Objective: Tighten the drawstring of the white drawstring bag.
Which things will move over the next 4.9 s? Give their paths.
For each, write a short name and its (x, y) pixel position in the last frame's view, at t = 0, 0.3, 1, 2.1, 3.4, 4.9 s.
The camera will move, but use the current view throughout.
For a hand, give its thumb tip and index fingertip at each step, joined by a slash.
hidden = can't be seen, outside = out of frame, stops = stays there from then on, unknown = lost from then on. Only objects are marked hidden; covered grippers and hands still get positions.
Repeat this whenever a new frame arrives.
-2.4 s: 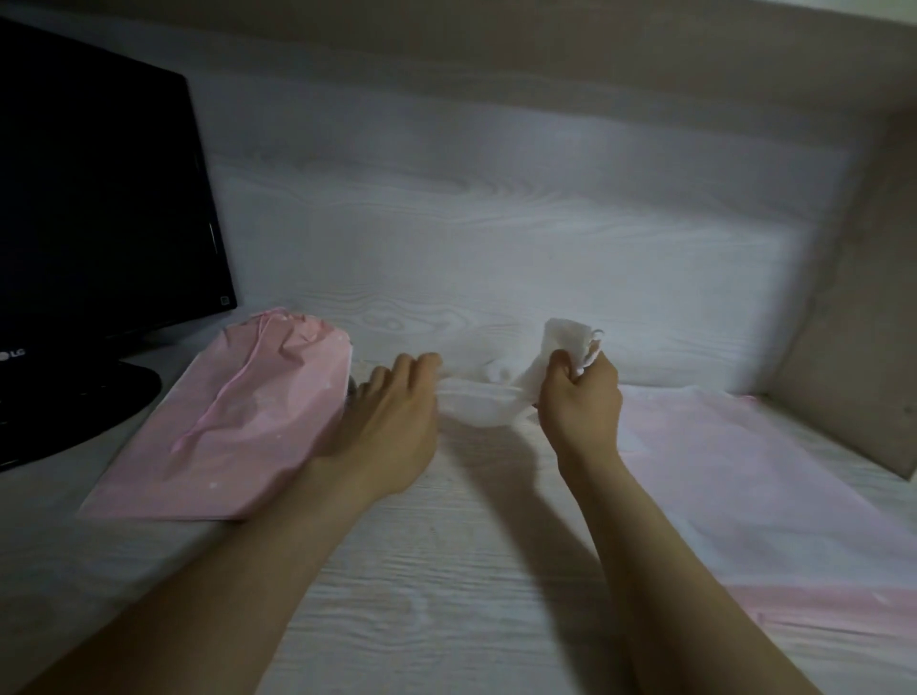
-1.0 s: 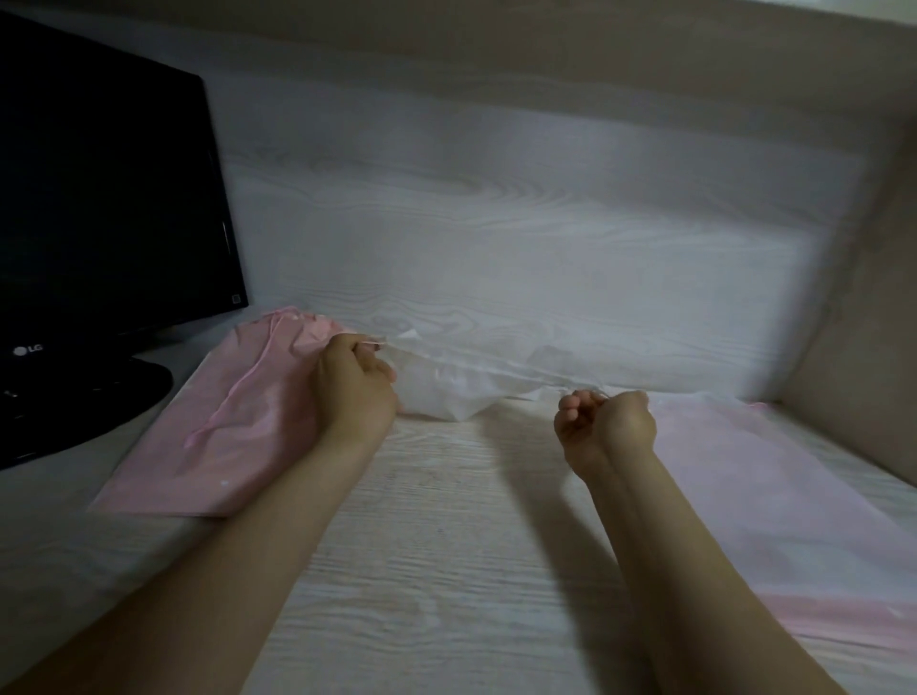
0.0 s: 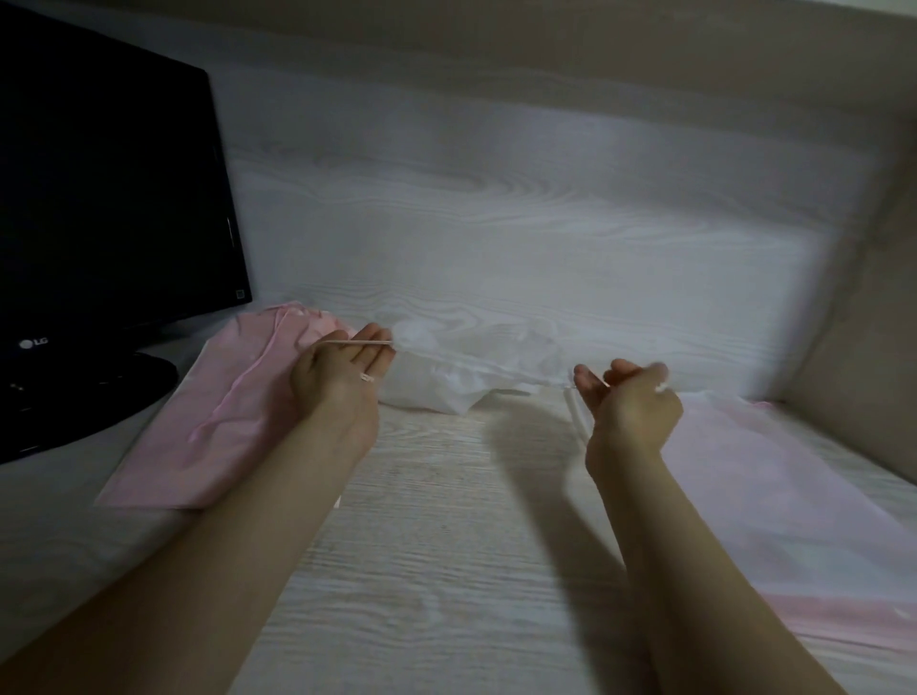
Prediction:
white drawstring bag: (466, 365) (467, 367) (479, 367) (478, 378) (470, 392) (479, 454)
left hand: (343, 355)/(351, 335) (333, 337)/(348, 323) (403, 353)/(392, 391) (425, 356)/(403, 389) (452, 376)/(449, 385) (464, 416)/(474, 404)
right hand: (655, 377)/(610, 370) (598, 392)/(581, 402) (564, 381)/(565, 363) (513, 385)/(543, 375) (515, 399)/(487, 374) (498, 433)/(509, 455)

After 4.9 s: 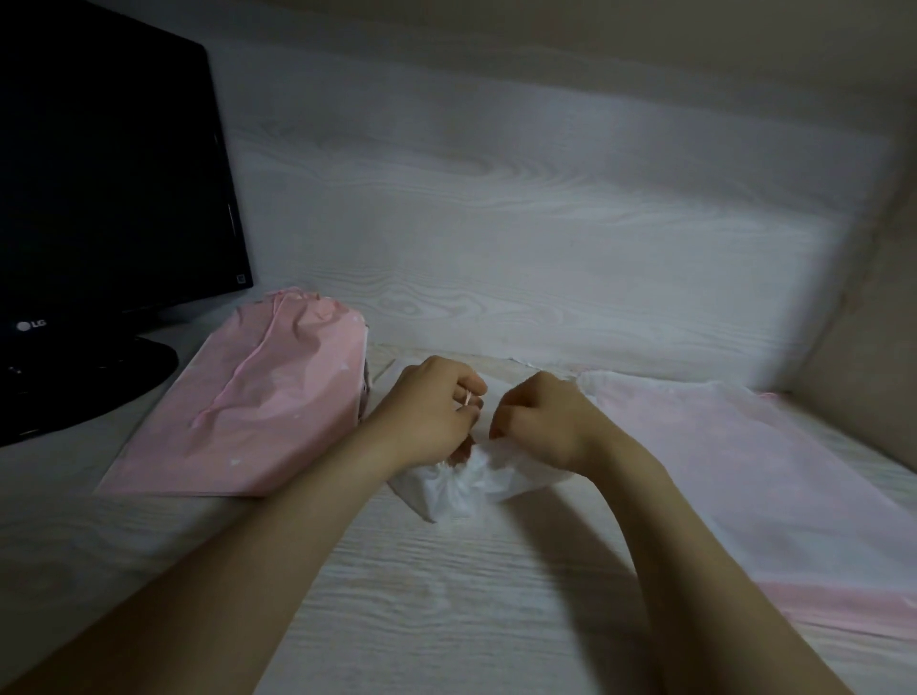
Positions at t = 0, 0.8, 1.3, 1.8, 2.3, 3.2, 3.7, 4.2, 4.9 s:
white drawstring bag: (484, 441) (488, 446) (486, 445) (484, 458) (487, 447) (477, 442) (481, 428) (487, 423) (471, 416)
left hand: (469, 403)/(480, 391) (502, 428)/(495, 440) (482, 396)/(503, 436) (522, 395)/(523, 443) (497, 381)/(507, 418) (474, 414)/(470, 423) (469, 417)/(473, 388) (486, 396)/(478, 406) (437, 307)/(425, 332)
right hand: (504, 421)/(515, 443) (536, 369)/(538, 396) (561, 328)/(549, 313) (527, 366)/(510, 349) (543, 355)/(525, 344) (474, 402)/(477, 417) (524, 408)/(498, 398) (506, 380)/(489, 396) (503, 367)/(483, 379)

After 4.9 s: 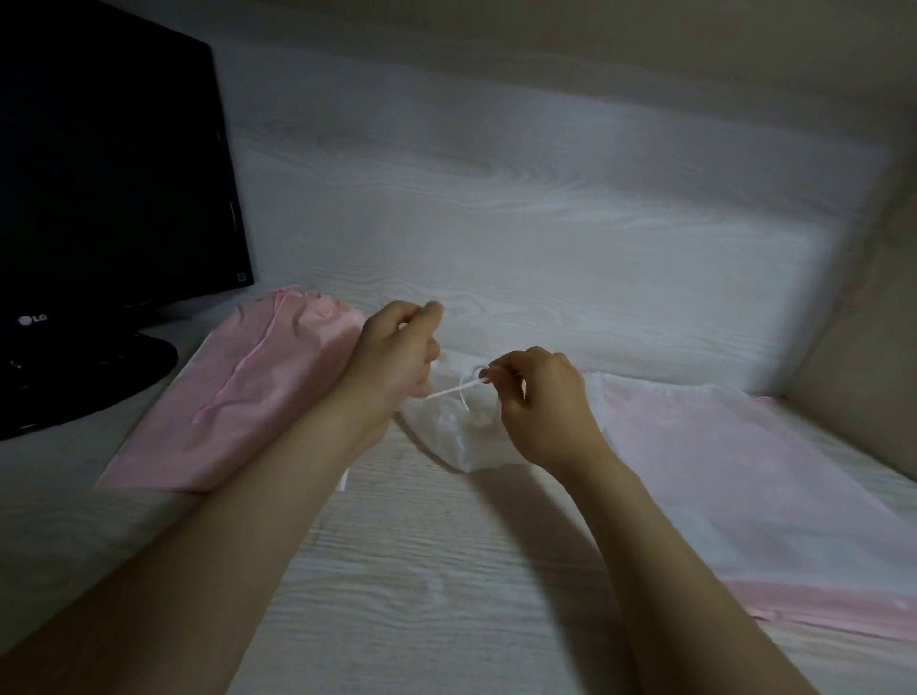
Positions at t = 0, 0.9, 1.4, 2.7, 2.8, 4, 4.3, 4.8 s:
white drawstring bag: (470, 416) (483, 406) (473, 398) (471, 423) (474, 425) (476, 433) (481, 436) (485, 431)
left hand: (437, 307)/(426, 332) (469, 397)/(446, 416) (438, 359)/(424, 394) (460, 341)/(443, 368) (462, 351)/(455, 376) (475, 372)/(475, 387) (474, 385)/(482, 397) (480, 399)/(480, 415)
right hand: (502, 368)/(482, 380) (538, 411)/(500, 387) (498, 367)/(490, 384) (482, 408)/(502, 433) (491, 398)/(516, 431) (496, 372)/(492, 381) (512, 374)/(512, 380) (510, 375)/(531, 408)

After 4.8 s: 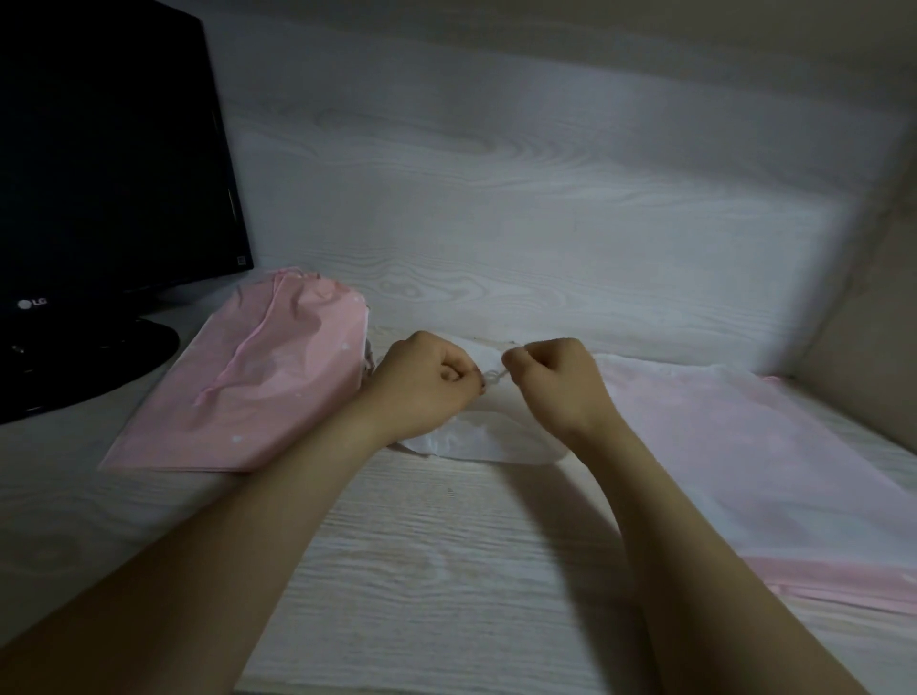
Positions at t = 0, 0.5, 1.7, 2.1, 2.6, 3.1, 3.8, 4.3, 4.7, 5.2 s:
white drawstring bag: (487, 410) (501, 408) (475, 413) (475, 398) (481, 399) (465, 392) (466, 381) (467, 382) (471, 388) (489, 359)
left hand: (482, 378)/(482, 394) (495, 395)/(498, 412) (463, 403)/(480, 406) (457, 384)/(462, 379) (477, 382)/(474, 380) (424, 300)/(406, 332) (418, 323)/(400, 324) (389, 351)/(397, 338) (440, 401)/(455, 362) (431, 332)/(431, 333)
right hand: (513, 354)/(534, 386) (548, 294)/(526, 313) (489, 387)/(466, 384) (480, 375)/(479, 388) (487, 371)/(482, 379) (498, 365)/(494, 378) (518, 344)/(515, 351) (526, 366)/(526, 370) (514, 350)/(522, 355) (556, 350)/(545, 295)

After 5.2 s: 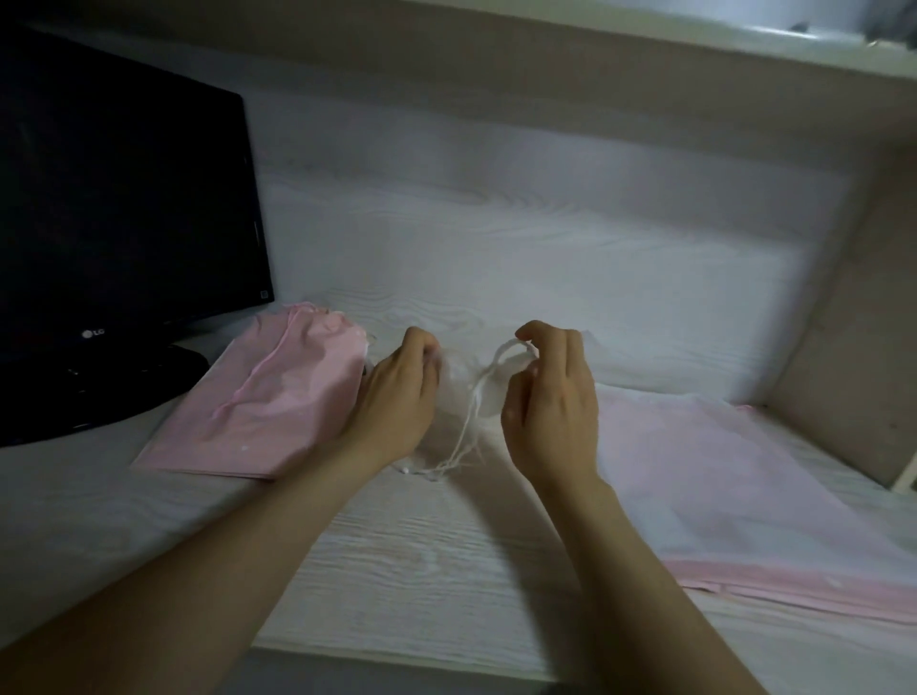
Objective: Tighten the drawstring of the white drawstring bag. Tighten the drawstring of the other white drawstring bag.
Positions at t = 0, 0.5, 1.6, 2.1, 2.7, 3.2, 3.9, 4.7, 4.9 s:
white drawstring bag: (476, 387) (491, 361) (295, 396) (286, 420) (282, 405) stops
white drawstring bag: (724, 481) (724, 481) (724, 481) (724, 481) (724, 481) (698, 483) (573, 415) (506, 380) (514, 385)
left hand: (429, 362)/(429, 363) (451, 228)/(456, 257) (327, 360)/(314, 310) (338, 408)/(341, 353) (406, 393)/(418, 382) (495, 414)/(493, 418) (482, 382)/(466, 353) (448, 327)/(454, 319) (460, 349)/(464, 348)
right hand: (533, 379)/(523, 334) (633, 309)/(675, 252) (366, 395)/(390, 345) (346, 414)/(358, 382) (486, 430)/(489, 402) (550, 425)/(543, 416) (547, 399)/(527, 350) (582, 398)/(569, 374) (584, 383)/(579, 364)

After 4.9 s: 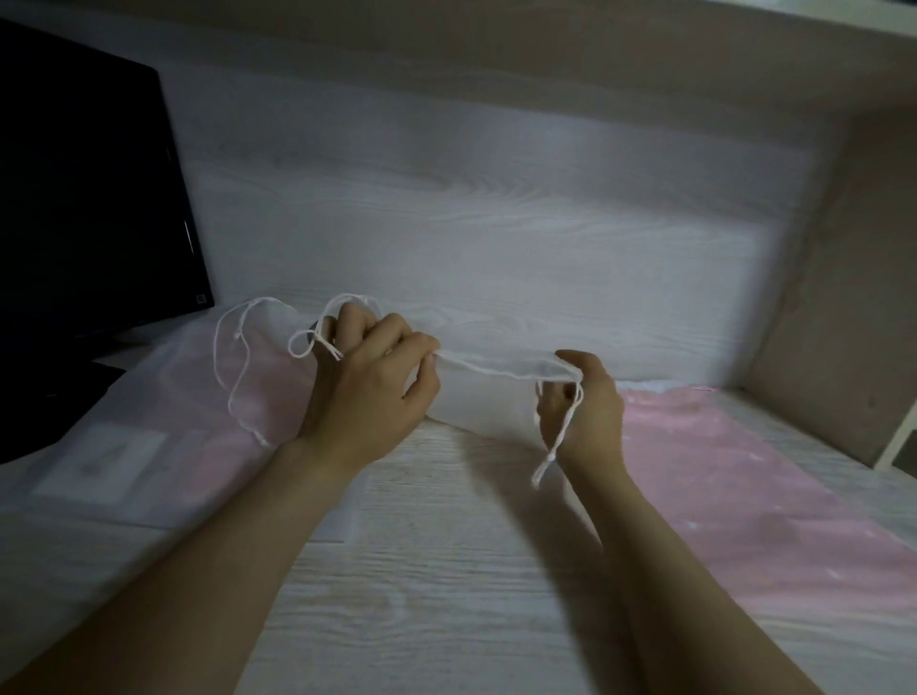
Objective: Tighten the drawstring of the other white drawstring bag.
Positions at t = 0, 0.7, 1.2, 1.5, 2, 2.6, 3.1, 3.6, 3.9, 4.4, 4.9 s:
white drawstring bag: (487, 384) (473, 380) (464, 379) (468, 374) (475, 376) (466, 383) stops
left hand: (423, 350)/(428, 349) (377, 360)/(371, 320) (346, 334)/(356, 342) (349, 336)/(357, 328) (355, 324)/(337, 320) (316, 322)/(347, 307) (282, 351)/(297, 320) (266, 340)/(280, 309) (266, 338)/(282, 311) (357, 347)/(349, 361) (363, 329)/(351, 383)
right hand: (562, 379)/(555, 359) (561, 371)/(558, 347) (582, 368)/(571, 354) (589, 366)/(578, 355) (600, 372)/(595, 364) (575, 382)/(564, 387) (591, 385)/(596, 396) (616, 384)/(613, 383) (638, 402)/(635, 395) (643, 387)/(622, 373) (602, 407)/(593, 373)

